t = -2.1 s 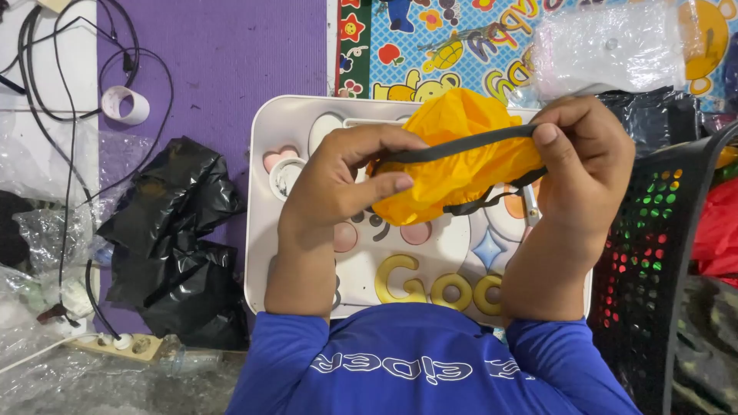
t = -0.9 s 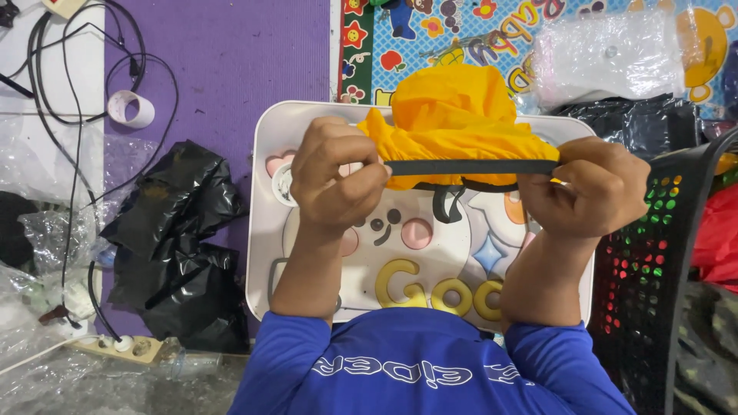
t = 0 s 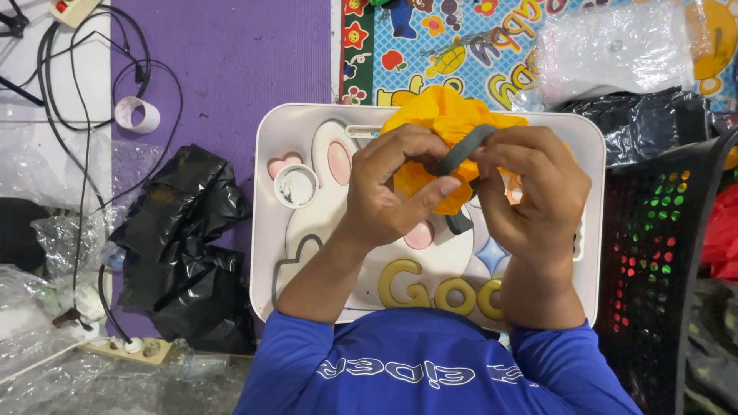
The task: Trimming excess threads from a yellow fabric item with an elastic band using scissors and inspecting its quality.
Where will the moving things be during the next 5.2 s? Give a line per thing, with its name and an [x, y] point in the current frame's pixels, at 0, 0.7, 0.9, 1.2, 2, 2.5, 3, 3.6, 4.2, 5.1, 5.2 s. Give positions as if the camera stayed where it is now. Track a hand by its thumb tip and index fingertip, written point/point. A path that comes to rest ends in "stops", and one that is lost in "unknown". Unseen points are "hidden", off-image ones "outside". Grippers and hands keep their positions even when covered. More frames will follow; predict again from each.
yellow fabric cover with dark elastic band: [447, 144] [451, 134] [452, 131] [457, 136] [456, 137] [453, 128] [453, 134] [438, 141] [443, 173] [436, 158] [438, 153]
left hand: [457, 183]/[446, 161] [452, 158]/[457, 152] [440, 148]/[460, 151] [447, 158]/[444, 152] [414, 159]/[426, 152] [353, 140]/[346, 158] [410, 165]/[408, 147] [341, 137]/[340, 152] [338, 126]/[343, 158] [362, 118]/[379, 113] [393, 128]/[403, 129]
right hand: [485, 155]/[482, 153] [481, 150]/[480, 153] [481, 148]/[478, 157] [551, 158]/[539, 168] [508, 140]/[498, 150] [568, 142]/[578, 163] [565, 138]/[570, 143] [576, 130]/[572, 131] [579, 121]/[578, 131] [515, 125]/[548, 104] [469, 165]/[512, 131]

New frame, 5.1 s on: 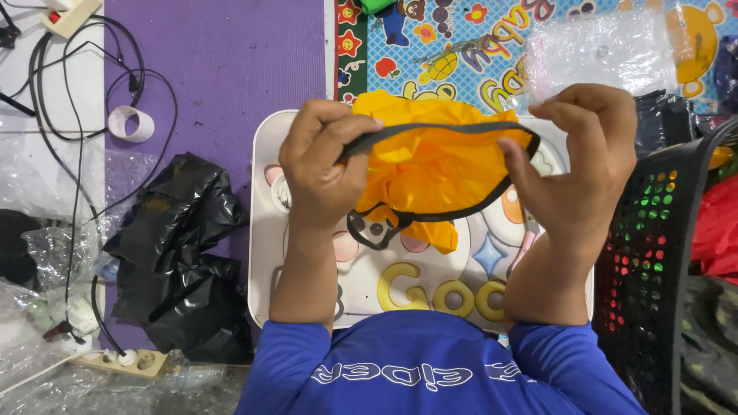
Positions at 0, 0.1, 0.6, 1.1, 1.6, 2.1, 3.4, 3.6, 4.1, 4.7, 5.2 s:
yellow fabric cover with dark elastic band: [432, 164] [435, 159] [453, 152] [452, 111] [455, 112] [447, 112] [434, 136] [442, 157] [434, 153] [427, 139] [416, 128]
left hand: [360, 126]/[376, 121] [390, 135]/[400, 136] [400, 137]/[411, 136] [345, 121]/[366, 130] [359, 130]/[368, 135] [394, 150]/[405, 121] [431, 160]/[438, 155] [419, 154]/[426, 157] [427, 158]/[432, 153] [391, 136]/[397, 143] [423, 140]/[429, 168]
right hand: [508, 130]/[538, 110] [464, 170]/[505, 136] [541, 139]/[539, 126] [616, 126]/[607, 140] [593, 125]/[597, 140] [525, 132]/[547, 141] [482, 166]/[487, 163] [500, 148]/[498, 154] [483, 154]/[490, 151] [477, 141]/[515, 144] [491, 144]/[482, 143]

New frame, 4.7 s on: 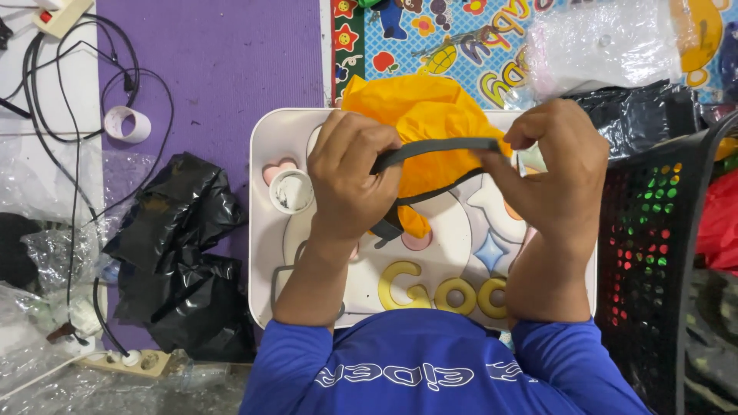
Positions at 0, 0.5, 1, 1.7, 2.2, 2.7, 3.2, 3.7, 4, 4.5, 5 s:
yellow fabric cover with dark elastic band: [424, 138] [413, 128] [464, 98] [421, 148] [456, 138] [451, 129] [452, 140] [442, 141] [441, 140] [441, 150] [435, 154]
left hand: [387, 136]/[393, 144] [420, 141]/[426, 170] [347, 151]/[359, 162] [426, 170]/[387, 137] [438, 188]/[444, 153] [405, 165]/[409, 175] [404, 175]/[408, 184] [415, 176]/[430, 177] [407, 171]/[427, 170] [423, 170]/[432, 161] [424, 189]/[425, 184]
right hand: [476, 139]/[514, 143] [490, 143]/[481, 142] [612, 95]/[636, 145] [488, 163]/[528, 136] [501, 149]/[502, 158] [513, 157]/[539, 172] [514, 167]/[535, 176] [499, 148]/[502, 151] [505, 145]/[505, 148] [429, 237]/[457, 156] [435, 197]/[446, 172]

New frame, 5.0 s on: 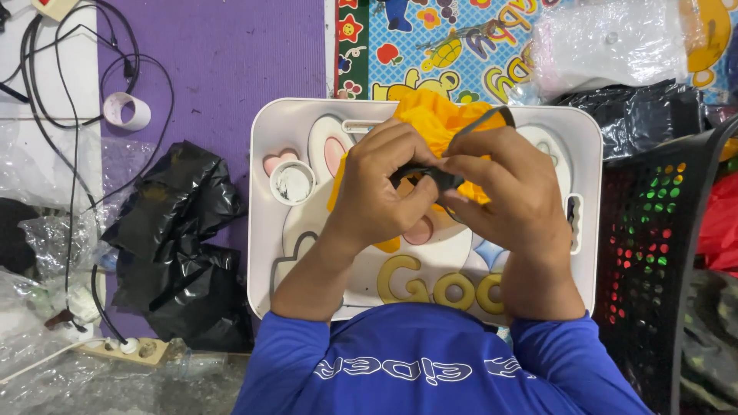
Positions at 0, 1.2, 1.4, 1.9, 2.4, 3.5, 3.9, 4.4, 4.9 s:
yellow fabric cover with dark elastic band: [438, 144] [423, 156] [419, 166] [426, 161] [426, 149] [456, 152] [466, 158] [457, 160] [462, 155]
left hand: [426, 179]/[428, 174] [402, 238]/[393, 238] [387, 406]/[413, 406] [406, 401]/[427, 408] [415, 383]/[434, 396] [445, 143]/[443, 108] [458, 138]/[462, 134] [455, 143]/[460, 132] [461, 136]/[454, 133]
right hand: [438, 187]/[450, 163] [483, 145]/[489, 129] [496, 135]/[500, 125] [512, 125]/[513, 115] [521, 114]/[519, 110] [528, 121]/[528, 114] [508, 113]/[529, 102] [496, 120]/[483, 113] [485, 128]/[478, 116]

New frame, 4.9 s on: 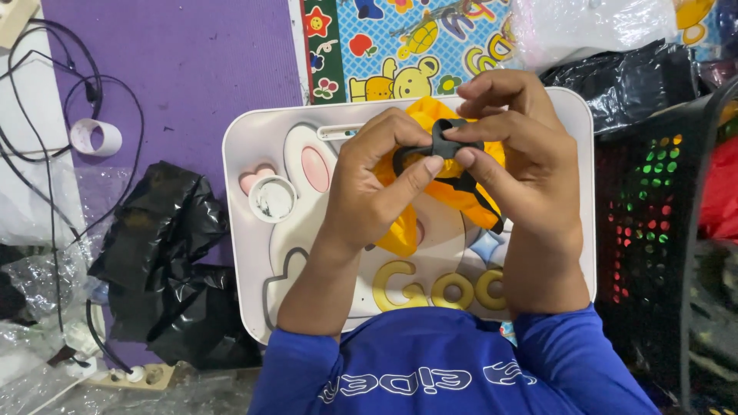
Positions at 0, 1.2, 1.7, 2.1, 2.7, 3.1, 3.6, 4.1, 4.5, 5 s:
yellow fabric cover with dark elastic band: [438, 179] [437, 174] [434, 174] [435, 177] [433, 187] [413, 205] [415, 217] [429, 229] [433, 234] [436, 239]
pink-handled scissors: hidden hidden hidden hidden hidden [520, 215] [520, 215] [525, 216] [528, 218] [552, 231]
left hand: [435, 159]/[427, 156] [443, 152]/[433, 142] [443, 149]/[437, 145] [437, 150]/[434, 143] [432, 154]/[424, 149] [412, 155]/[415, 143] [420, 170]/[412, 166] [433, 174]/[424, 169] [437, 176]/[435, 167] [450, 186]/[446, 170]
right hand: [460, 149]/[451, 134] [459, 142]/[463, 146] [459, 132]/[462, 144] [457, 136]/[456, 139] [497, 126]/[488, 152] [529, 140]/[531, 143] [537, 239]/[558, 227] [521, 254]/[542, 251] [522, 258]/[534, 249] [515, 287]/[519, 250]

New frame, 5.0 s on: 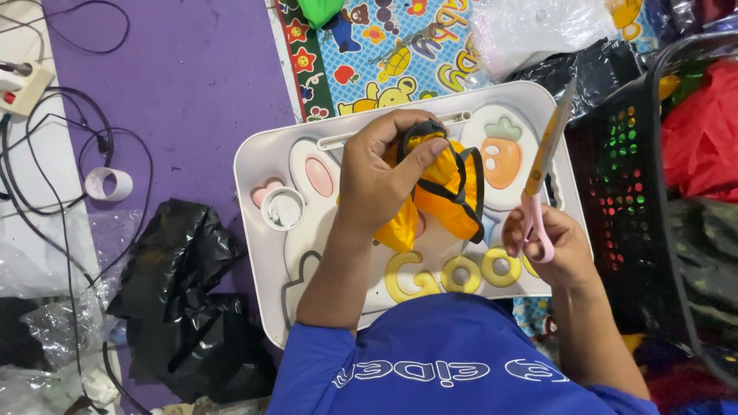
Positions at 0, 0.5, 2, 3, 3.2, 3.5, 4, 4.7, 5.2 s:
yellow fabric cover with dark elastic band: [436, 190] [433, 194] [441, 201] [455, 203] [452, 202] [450, 205] [460, 203] stops
pink-handled scissors: [535, 182] [517, 190] [522, 196] [504, 196] [504, 193] [507, 195] [534, 192] [528, 196] [521, 198]
left hand: [440, 141]/[435, 131] [449, 151]/[443, 138] [437, 162]/[458, 150] [453, 151]/[458, 139] [450, 152]/[453, 137] [449, 158]/[447, 139] [456, 155]/[459, 143] [456, 157]/[456, 140] [451, 157]/[451, 138]
right hand: [516, 250]/[513, 218] [495, 246]/[518, 210] [538, 234]/[543, 218] [487, 260]/[512, 221] [493, 247]/[519, 218] [521, 236]/[524, 215] [503, 245]/[530, 220] [510, 239]/[542, 219] [513, 222]/[537, 222]

